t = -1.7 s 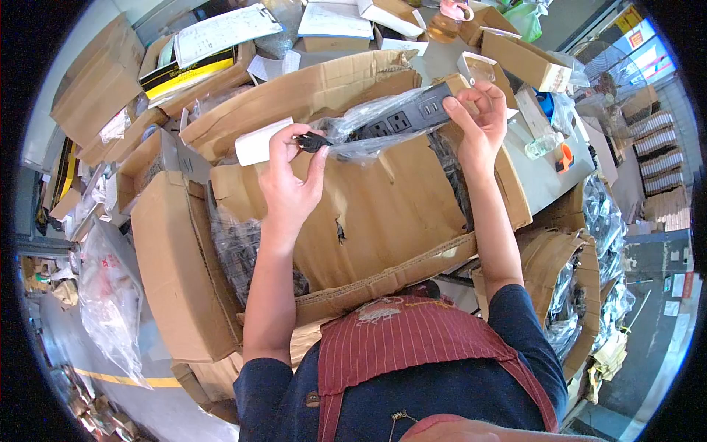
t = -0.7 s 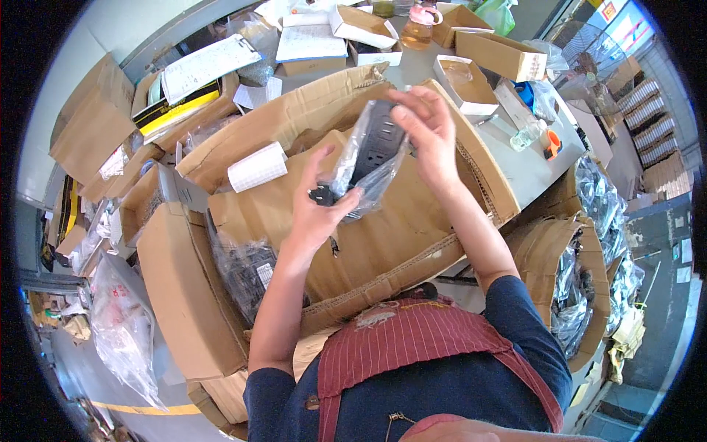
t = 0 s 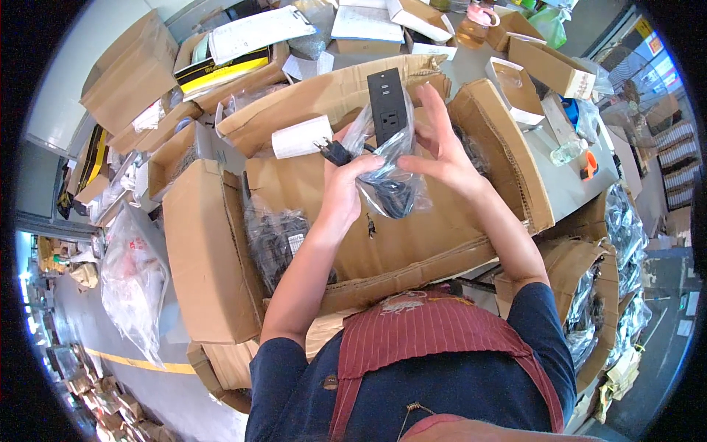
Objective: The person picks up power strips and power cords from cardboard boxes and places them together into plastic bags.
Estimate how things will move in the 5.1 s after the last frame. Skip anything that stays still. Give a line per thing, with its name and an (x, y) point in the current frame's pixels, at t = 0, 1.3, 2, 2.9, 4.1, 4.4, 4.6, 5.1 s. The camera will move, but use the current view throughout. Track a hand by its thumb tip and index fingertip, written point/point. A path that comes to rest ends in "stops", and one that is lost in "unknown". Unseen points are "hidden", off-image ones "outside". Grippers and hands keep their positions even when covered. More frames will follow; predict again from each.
black power strip with cord in clear bag: (387, 144) (385, 157) (399, 139) (386, 127) stops
left hand: (379, 161)/(363, 123) (381, 148)/(373, 135) (385, 174)/(370, 130) (388, 170)/(359, 127) (370, 160)/(349, 136) (372, 162)/(349, 139) stops
right hand: (403, 165)/(428, 87) (412, 162)/(411, 108) (440, 147)/(431, 136) (427, 168)/(416, 143) (431, 148)/(433, 121) stops

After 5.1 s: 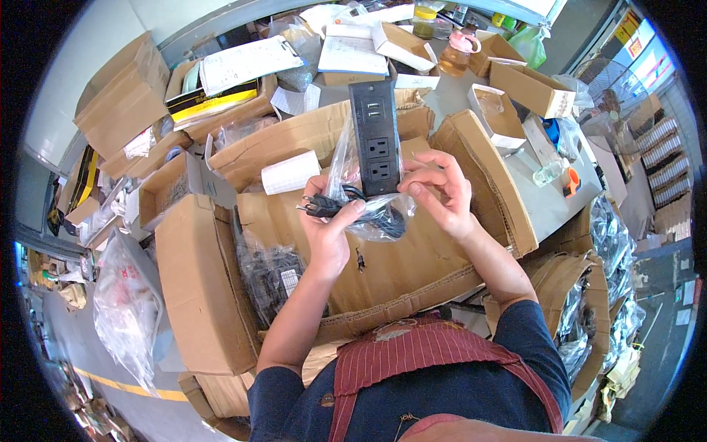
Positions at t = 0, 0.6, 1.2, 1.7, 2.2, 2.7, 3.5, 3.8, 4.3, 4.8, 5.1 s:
black power strip with cord in clear bag: (376, 168) (378, 171) (386, 183) (389, 192) (399, 203) (398, 210) stops
bagged black power strip with white label: (272, 280) (272, 280) (272, 280) (272, 280) (295, 295) (288, 293) (287, 293) (286, 291) (284, 295) (304, 302) (294, 306)
left hand: (361, 201)/(339, 184) (368, 202)/(341, 183) (377, 208)/(356, 177) (378, 213)/(373, 188) (286, 259)/(276, 238) (278, 292)/(277, 288) (257, 267)/(250, 267) (262, 263)/(253, 250) (253, 279)/(234, 270) (263, 284)/(259, 253) (263, 314)/(244, 271)
right hand: (416, 186)/(419, 157) (404, 177)/(414, 138) (404, 208)/(401, 134) (409, 201)/(416, 134) (419, 202)/(414, 146) (415, 205)/(406, 152) (413, 205)/(409, 152) (414, 204)/(409, 148) (409, 202)/(404, 150) (408, 202)/(411, 144) (409, 200)/(410, 144)

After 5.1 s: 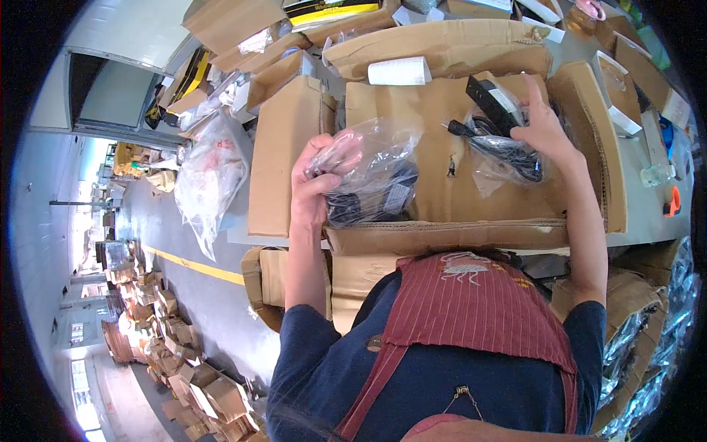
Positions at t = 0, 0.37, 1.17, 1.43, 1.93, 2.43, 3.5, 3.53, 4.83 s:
bagged black power strip with white label: (371, 179) (370, 182) (367, 181) (382, 182) (392, 177) (340, 141) (309, 207) (312, 204) (396, 147)
left hand: (339, 182)/(335, 138) (336, 188)/(335, 164) (323, 166)/(333, 156) (346, 181)/(349, 161) (378, 172)/(358, 170) (269, 131)/(255, 109) (270, 126)/(294, 114) (271, 121)/(298, 108) (364, 84)/(391, 96)

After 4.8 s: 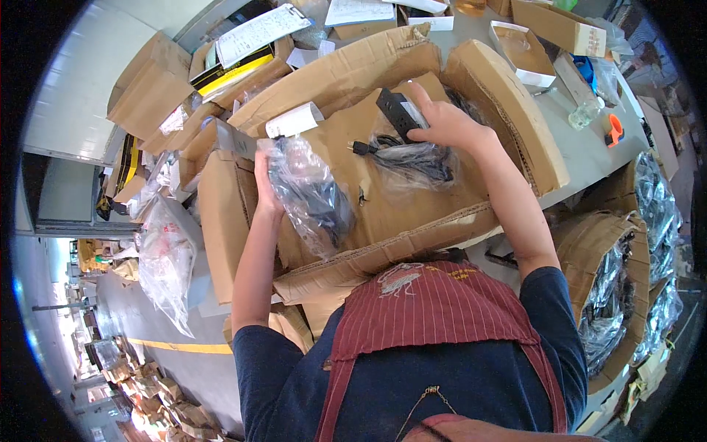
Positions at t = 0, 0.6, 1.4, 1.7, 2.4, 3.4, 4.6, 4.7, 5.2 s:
bagged black power strip with white label: (309, 193) (275, 185) (316, 148) stops
black power cord with stickered plug: hidden hidden (628, 243) (620, 237) (638, 254) (626, 265) (623, 279) stops
left hand: (267, 144)/(294, 147) (251, 158)/(263, 154) (271, 131)/(275, 126) (279, 141)/(282, 140) (320, 131)/(312, 120) (521, 169)/(517, 140) (623, 289)/(624, 273) stops
right hand: (416, 135)/(417, 87) (419, 115)/(431, 66) (620, 249)/(635, 250) (612, 236)/(624, 244) (630, 263)/(641, 270) (619, 281)/(635, 278) (616, 297)/(628, 287) (616, 297)/(628, 287) (611, 295)/(626, 287)

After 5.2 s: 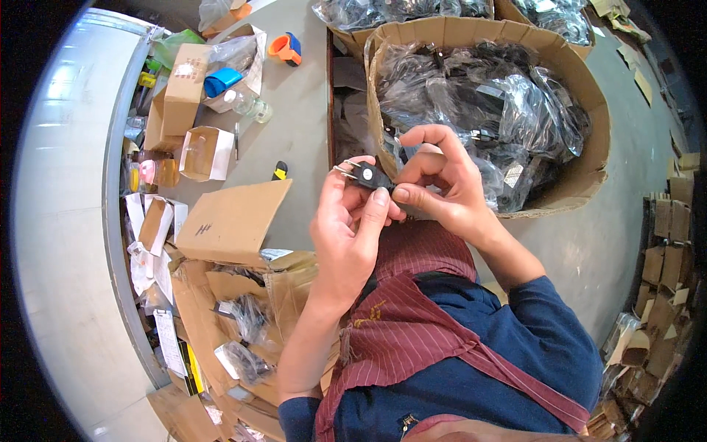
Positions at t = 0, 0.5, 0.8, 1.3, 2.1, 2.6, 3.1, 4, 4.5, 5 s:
black power strip with cord in clear bag: (246, 317) (246, 317) (246, 317) (246, 317) (246, 317) (246, 317) (248, 316) (228, 331) (226, 335) (230, 337)
black power cord with stickered plug: (373, 177) (353, 196) (344, 206) (338, 211) (374, 129) (373, 118) (377, 109) (383, 108) (381, 111) (378, 121)
left hand: (381, 190)/(371, 162) (353, 202)/(355, 180) (343, 216)/(340, 190) (338, 222)/(334, 201) (229, 319)/(219, 312) (254, 354)/(253, 354) (245, 327)/(246, 331) (225, 333)/(215, 329) (232, 332)/(215, 332) (233, 332)/(220, 334)
right hand: (398, 193)/(406, 142) (382, 204)/(385, 157) (373, 210)/(371, 162) (365, 213)/(358, 180) (385, 139)/(380, 107) (387, 128)/(380, 101) (389, 115)/(384, 90) (397, 115)/(390, 92) (391, 118)/(386, 98) (383, 123)/(381, 104)

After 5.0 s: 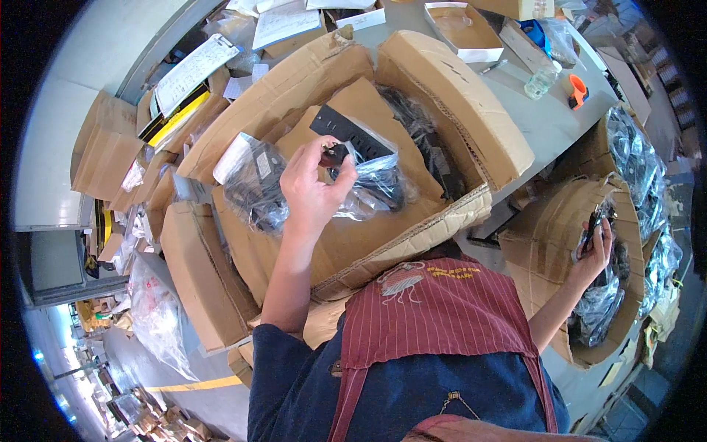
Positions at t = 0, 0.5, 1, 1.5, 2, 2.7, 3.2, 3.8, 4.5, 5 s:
black power strip with cord in clear bag: (368, 166) (367, 168) (373, 165) (377, 166) (377, 169) (378, 170) (387, 166) (380, 161) (381, 164) (384, 166)
black power cord with stickered plug: (595, 221) (594, 220) (595, 226) (585, 220) (590, 234) (588, 248) (593, 243) (600, 243) stops
left hand: (348, 159)/(335, 142) (332, 146)/(327, 144) (329, 149)/(322, 139) (314, 149)/(305, 135) (311, 148)/(302, 133) (310, 147)/(302, 135) (323, 150)/(318, 146) (332, 161)/(332, 142) (344, 165)/(334, 144) (348, 170)/(336, 154)
right hand: (601, 229)/(604, 218) (600, 228)/(602, 218) (597, 232)/(603, 221) (589, 231)/(598, 219) (592, 243)/(604, 227) (592, 259)/(603, 231) (597, 256)/(609, 233) (598, 254)/(609, 231) stops

